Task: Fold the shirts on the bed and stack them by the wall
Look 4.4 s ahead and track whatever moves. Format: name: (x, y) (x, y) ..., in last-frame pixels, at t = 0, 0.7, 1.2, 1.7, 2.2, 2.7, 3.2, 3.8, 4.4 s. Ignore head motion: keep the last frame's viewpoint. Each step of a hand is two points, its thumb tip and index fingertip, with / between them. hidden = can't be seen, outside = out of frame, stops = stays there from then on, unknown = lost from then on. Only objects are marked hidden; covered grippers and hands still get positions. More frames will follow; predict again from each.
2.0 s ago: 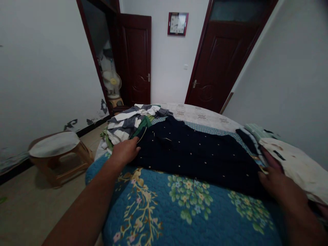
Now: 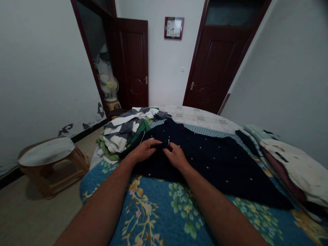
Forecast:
navy dotted shirt: (196, 156) (196, 154) (196, 155) (197, 155) (196, 155) (194, 154) (197, 155) (193, 152) (189, 154)
left hand: (156, 149)/(164, 146) (160, 145)/(158, 150) (157, 138)/(154, 144) (150, 139)/(149, 132) (150, 139)/(152, 135) (168, 158)/(169, 155) (168, 159)/(156, 146) (169, 148)/(168, 142) (167, 152)/(167, 143)
right hand: (164, 148)/(163, 148) (166, 144)/(168, 133) (169, 150)/(167, 147) (173, 145)/(173, 143) (174, 145)/(172, 144) (172, 148)/(167, 145) (167, 154)/(164, 148) (168, 153)/(169, 142) (230, 149)/(232, 145)

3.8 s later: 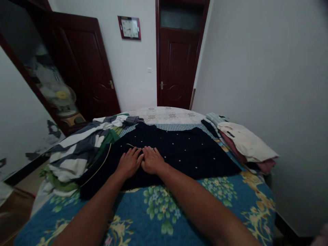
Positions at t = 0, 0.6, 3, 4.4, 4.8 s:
navy dotted shirt: (167, 152) (164, 154) (160, 160) stops
left hand: (142, 155)/(141, 149) (141, 159)/(140, 150) (139, 120)/(139, 117) (115, 169)/(119, 169) (118, 164)/(123, 158)
right hand: (140, 161)/(141, 149) (198, 139)/(199, 135) (204, 125)/(204, 124) (216, 149)/(212, 145) (214, 150)/(209, 146)

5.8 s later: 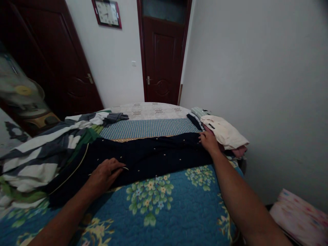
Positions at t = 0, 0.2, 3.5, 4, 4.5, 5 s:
left hand: (123, 169)/(126, 168) (123, 167)/(125, 166) (107, 141)/(106, 136) (100, 143)/(98, 139) (103, 143)/(94, 140) (102, 146)/(100, 141)
right hand: (201, 134)/(197, 135) (194, 133)/(194, 135) (190, 130)/(187, 128) (197, 128)/(194, 127) (195, 128)/(196, 126) (198, 130)/(196, 128)

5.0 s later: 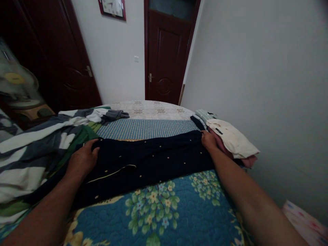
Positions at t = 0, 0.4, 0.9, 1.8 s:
left hand: (99, 147)/(97, 141) (108, 151)/(106, 144) (117, 172)/(121, 170) (127, 166)/(122, 152)
right hand: (203, 134)/(201, 131) (203, 139)/(203, 133) (175, 155)/(170, 150) (182, 146)/(183, 143)

